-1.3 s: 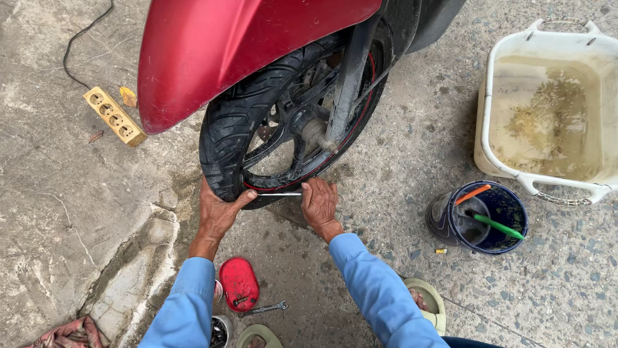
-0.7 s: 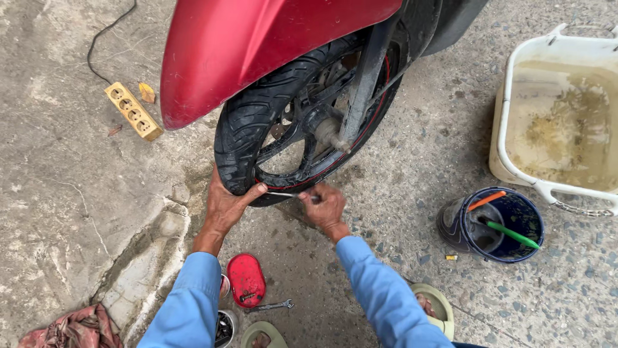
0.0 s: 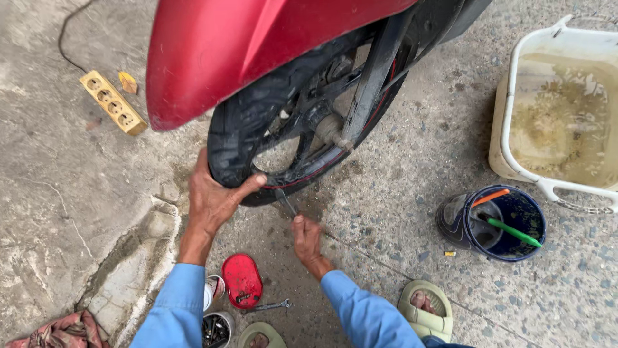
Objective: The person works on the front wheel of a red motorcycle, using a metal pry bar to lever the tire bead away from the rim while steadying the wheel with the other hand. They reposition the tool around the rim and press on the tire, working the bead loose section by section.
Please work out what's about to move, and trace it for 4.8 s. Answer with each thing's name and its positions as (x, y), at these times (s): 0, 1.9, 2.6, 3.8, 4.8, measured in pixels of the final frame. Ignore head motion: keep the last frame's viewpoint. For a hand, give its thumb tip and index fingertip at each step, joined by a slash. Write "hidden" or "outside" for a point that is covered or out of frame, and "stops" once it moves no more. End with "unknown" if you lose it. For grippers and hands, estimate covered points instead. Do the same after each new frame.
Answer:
left hand: (265, 178)/(231, 150) (258, 176)/(248, 161) (263, 198)/(251, 171) (262, 173)/(228, 143) (269, 202)/(262, 181)

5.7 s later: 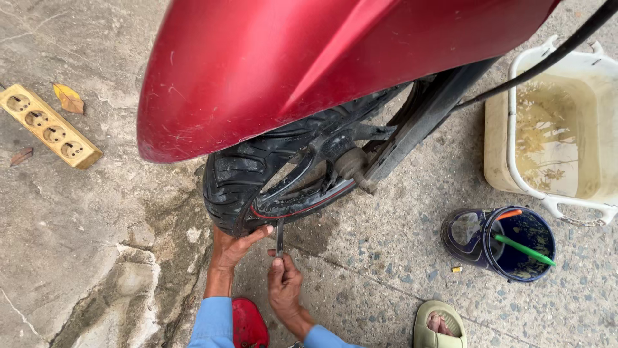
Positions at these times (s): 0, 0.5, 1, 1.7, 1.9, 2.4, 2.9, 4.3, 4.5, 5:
metal tire lever: (280, 242) (293, 241) (313, 253) (331, 232) (328, 221) (323, 196) (286, 224) (288, 257) (284, 255) (261, 266)
black motorcycle front wheel with red rim stripe: (322, 150) (320, 143) (321, 134) (319, 135) (318, 134) (312, 139) (332, 141) (317, 137) (315, 141) (321, 148)
left hand: (270, 230)/(259, 209) (269, 230)/(258, 203) (275, 231)/(260, 205) (275, 228)/(258, 208) (274, 230)/(256, 207) (276, 232)/(253, 210) (270, 199)/(224, 176) (272, 238)/(257, 199) (274, 240)/(256, 197) (268, 236)/(255, 205)
right hand: (276, 256)/(268, 250) (294, 254)/(289, 259) (333, 286)/(327, 264) (409, 203)/(377, 192) (419, 187)/(395, 180) (393, 136)/(375, 148) (301, 231)/(311, 222) (297, 283)/(294, 267) (289, 282)/(289, 267) (255, 285)/(252, 270)

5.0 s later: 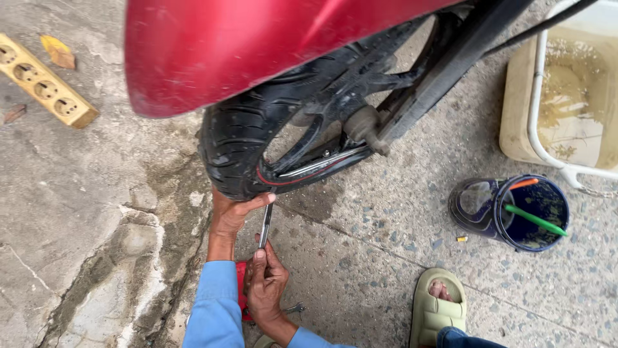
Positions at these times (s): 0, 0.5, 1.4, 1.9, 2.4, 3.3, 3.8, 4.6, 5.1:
metal tire lever: (265, 230) (302, 216) (427, 255) (378, 173) (338, 214) (353, 220) (300, 286) (304, 289) (304, 289)
metal tire lever: (322, 162) (322, 162) (322, 162) (322, 162) (322, 162) (373, 168) (309, 287) (313, 300) (313, 300)
black motorcycle front wheel with red rim stripe: (328, 108) (331, 104) (317, 93) (315, 93) (322, 93) (335, 94) (336, 92) (331, 92) (319, 87)
left hand: (272, 199)/(258, 168) (274, 202)/(262, 169) (276, 202)/(261, 172) (275, 196)/(253, 172) (268, 185)/(245, 164) (282, 185)/(252, 165) (286, 177)/(241, 160) (271, 179)/(230, 164) (339, 199)/(327, 173)
right hand: (259, 248)/(256, 233) (319, 244)/(316, 236) (482, 213)/(429, 180) (433, 114)/(404, 119) (329, 216)/(325, 203) (345, 154)/(339, 163) (290, 250)/(292, 258) (392, 152)/(373, 128) (361, 165)/(355, 144)

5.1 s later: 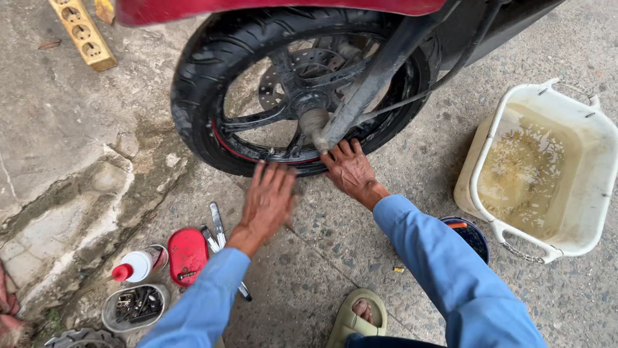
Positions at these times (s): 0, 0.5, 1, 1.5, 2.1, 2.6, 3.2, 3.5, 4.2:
black motorcycle front wheel with red rim stripe: (304, 97) (301, 95) (302, 98) (302, 98) (304, 103) (306, 103) (312, 101) (318, 103) (318, 102)
left hand: (294, 196)/(289, 169) (304, 189)/(310, 165) (268, 170)/(271, 151) (298, 149)/(274, 150) (301, 154)/(285, 151) (308, 188)/(299, 163) (304, 188)/(308, 175) (306, 188)/(311, 178) (306, 179)/(308, 171)
right hand: (326, 176)/(325, 156) (322, 184)/(321, 167) (313, 185)/(314, 166) (306, 193)/(308, 162) (311, 191)/(314, 178) (321, 191)/(325, 173) (325, 187)/(331, 177) (328, 192)/(331, 174) (320, 185)/(322, 170)

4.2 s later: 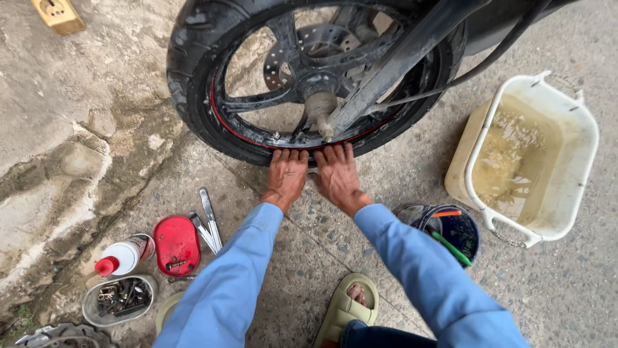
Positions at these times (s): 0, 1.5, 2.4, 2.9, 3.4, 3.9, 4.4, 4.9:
black motorcycle front wheel with red rim stripe: (315, 82) (303, 75) (309, 81) (316, 86) (320, 85) (308, 91) (257, 77) (248, 74)
left hand: (300, 163)/(302, 155) (278, 167)/(283, 146) (281, 171)/(287, 158) (285, 173)/(292, 160) (281, 170)/(286, 155) (277, 175)/(286, 155) (266, 174)/(270, 156) (270, 172)/(273, 153)
right hand: (315, 169)/(316, 154) (293, 177)/(303, 152) (308, 178)/(310, 161) (312, 170)/(314, 165) (307, 173)/(307, 157) (391, 134)/(402, 133) (323, 142)/(343, 132) (296, 173)/(308, 162)

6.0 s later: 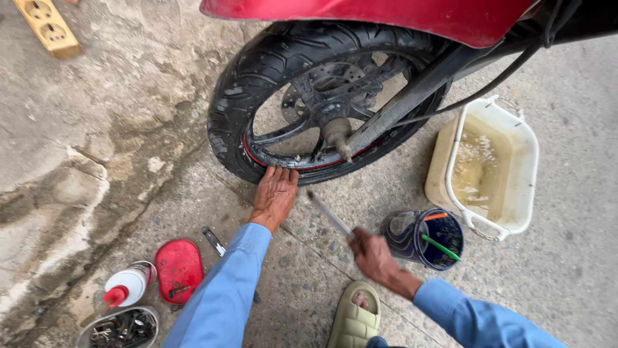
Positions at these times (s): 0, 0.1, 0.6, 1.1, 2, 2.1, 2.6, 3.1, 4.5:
metal tire lever: (334, 218) (339, 197) (312, 161) (305, 163) (342, 184) (344, 190) (338, 185) (338, 180) (334, 179)
right hand: (349, 241)/(349, 241) (353, 219)/(354, 216) (321, 175)/(320, 158) (318, 172)/(314, 157) (356, 200)/(356, 195) (362, 207)/(359, 196) (359, 198)/(352, 188) (354, 188)/(352, 190) (347, 190)/(343, 180)

